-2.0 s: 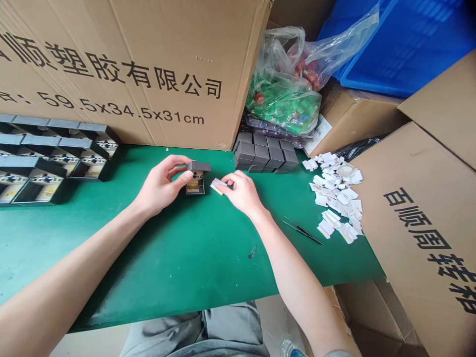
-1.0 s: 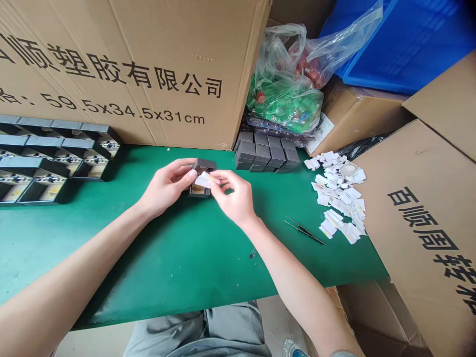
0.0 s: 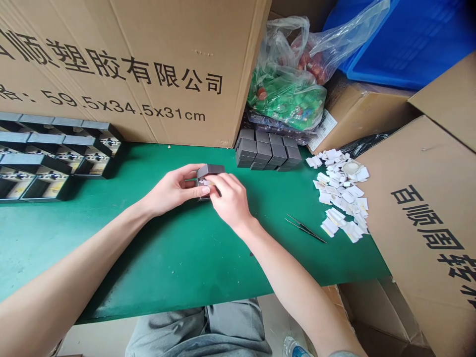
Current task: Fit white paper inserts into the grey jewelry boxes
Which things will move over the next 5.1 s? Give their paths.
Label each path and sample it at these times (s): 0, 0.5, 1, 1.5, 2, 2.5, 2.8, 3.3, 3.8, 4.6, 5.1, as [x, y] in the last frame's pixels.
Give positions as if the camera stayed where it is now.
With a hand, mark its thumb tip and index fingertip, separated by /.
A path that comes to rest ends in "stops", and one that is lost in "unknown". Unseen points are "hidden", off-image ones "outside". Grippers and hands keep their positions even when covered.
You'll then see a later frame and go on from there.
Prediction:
right hand: [213, 184]/[202, 181] [210, 184]/[198, 180] [206, 185]/[198, 186] [206, 190]/[199, 191] [207, 189]/[198, 182] [207, 185]/[203, 184] [204, 188]/[199, 185] [203, 191]/[200, 191] [198, 195]/[195, 179] stops

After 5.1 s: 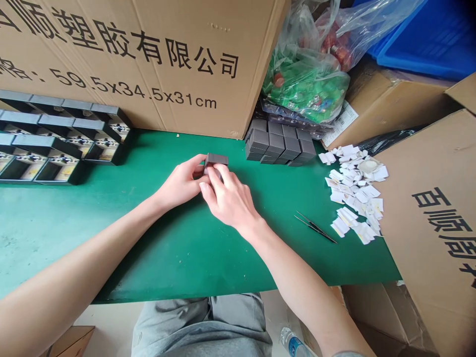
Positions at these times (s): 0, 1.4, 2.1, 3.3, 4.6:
grey hinged jewelry box: [214, 167] [205, 163] [213, 169] [210, 167] [214, 170]
white paper insert: hidden [205, 164] [213, 171] stops
left hand: [213, 182]/[217, 168] [212, 169]/[211, 149] [213, 174]/[215, 148] [215, 175]/[214, 160] [210, 183]/[219, 166]
right hand: [203, 184]/[206, 170] [216, 170]/[221, 164] [214, 175]/[214, 161] [222, 174]/[222, 180] [210, 181]/[205, 174]

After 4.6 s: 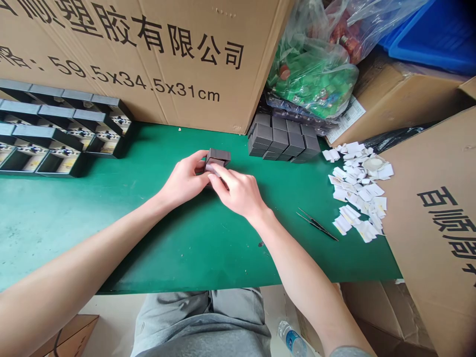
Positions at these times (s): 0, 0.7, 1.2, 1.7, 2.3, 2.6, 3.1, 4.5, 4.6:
right hand: [212, 176]/[207, 168] [215, 171]/[212, 161] [210, 173]/[211, 159] [207, 178]/[205, 160] [209, 177]/[211, 159] [210, 178]/[212, 159] [205, 181]/[210, 158] [212, 169]/[208, 159] [216, 169]/[214, 158]

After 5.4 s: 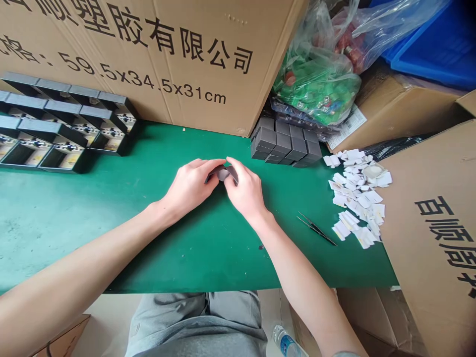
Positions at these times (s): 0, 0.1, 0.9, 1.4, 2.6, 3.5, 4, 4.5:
right hand: [231, 175]/[224, 159] [231, 175]/[224, 162] [232, 173]/[224, 162] [232, 174]/[224, 163] [232, 177]/[225, 158] [232, 177]/[226, 156] [228, 170]/[220, 150] [231, 169]/[221, 153]

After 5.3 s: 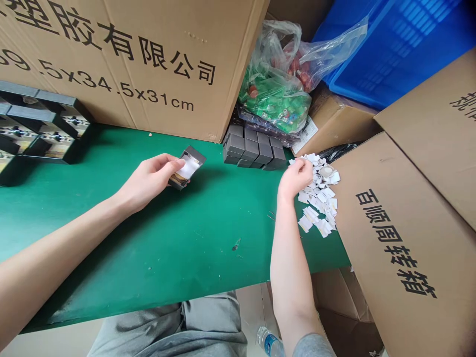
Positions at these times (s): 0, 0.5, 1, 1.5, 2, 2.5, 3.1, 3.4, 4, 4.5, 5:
grey hinged jewelry box: [187, 168] [187, 168] [185, 168] [205, 169] [187, 173] [188, 169] [191, 172] [191, 164] stops
white paper insert: [189, 166] [182, 164] [176, 165] [180, 167] [184, 169] [187, 171] [193, 170] stops
white paper insert: hidden hidden [288, 169] [247, 168] [195, 190] [196, 186] [192, 188] [196, 186] [200, 181] [207, 179] [202, 182]
left hand: [182, 162]/[184, 171] [182, 157]/[187, 171] [178, 151]/[186, 169] [183, 170]/[184, 164] [184, 164]/[186, 164] [178, 168]/[182, 163] [173, 179]/[183, 180] [174, 173]/[183, 174] [201, 182]/[192, 180] [172, 165]/[178, 155] [197, 178]/[196, 175]
right hand: [300, 163]/[292, 161] [289, 164]/[291, 162] [282, 172]/[285, 170] [242, 174]/[248, 169] [190, 201]/[197, 191] [190, 191]/[195, 186] [189, 194]/[192, 191] [194, 191]/[199, 188] [200, 185]/[195, 171] [208, 182]/[204, 161] [197, 184]/[196, 162]

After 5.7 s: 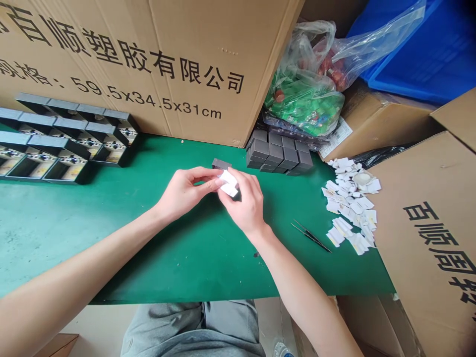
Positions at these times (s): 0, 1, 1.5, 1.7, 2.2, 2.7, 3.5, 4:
grey hinged jewelry box: [219, 168] [219, 168] [219, 168] [219, 168] [219, 168] [219, 168] [220, 174] [223, 182]
left hand: [227, 181]/[224, 175] [225, 178]/[224, 172] [222, 177]/[220, 171] [222, 178]/[220, 172] [222, 187]/[220, 182] [222, 191]/[222, 183] [223, 195]/[214, 181] [227, 199]/[213, 190]
right hand: [224, 185]/[226, 169] [213, 190]/[226, 178] [224, 183]/[226, 176] [224, 182]/[226, 176] [226, 188]/[224, 184] [228, 189]/[222, 185] [230, 196]/[228, 190] [231, 197]/[223, 190]

